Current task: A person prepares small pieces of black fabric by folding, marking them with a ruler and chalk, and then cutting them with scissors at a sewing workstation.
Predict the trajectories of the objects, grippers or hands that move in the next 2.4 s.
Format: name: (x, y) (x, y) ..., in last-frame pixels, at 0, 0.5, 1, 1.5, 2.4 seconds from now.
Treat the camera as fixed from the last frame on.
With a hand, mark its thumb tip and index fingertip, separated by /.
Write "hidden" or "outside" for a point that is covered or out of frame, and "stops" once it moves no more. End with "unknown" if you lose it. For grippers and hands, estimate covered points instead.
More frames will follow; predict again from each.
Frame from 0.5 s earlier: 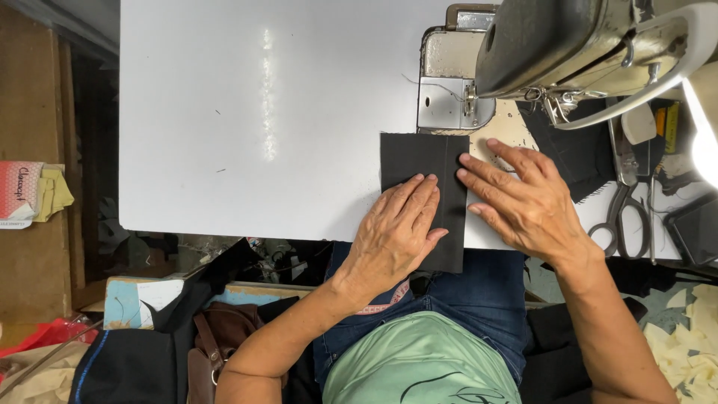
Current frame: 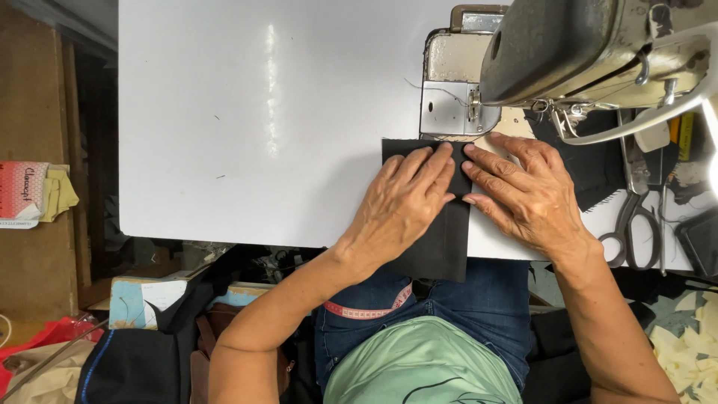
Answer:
folded black fabric rectangle: (427, 209) (448, 187) (450, 179) stops
left hand: (452, 191)/(449, 160) (469, 169)/(463, 127) (472, 161)/(468, 119) (472, 158)/(469, 116) (470, 153)/(478, 120)
right hand: (467, 193)/(463, 166) (493, 160)/(490, 138) (499, 153)/(494, 128) (501, 152)/(494, 128) (683, 251)/(717, 268)

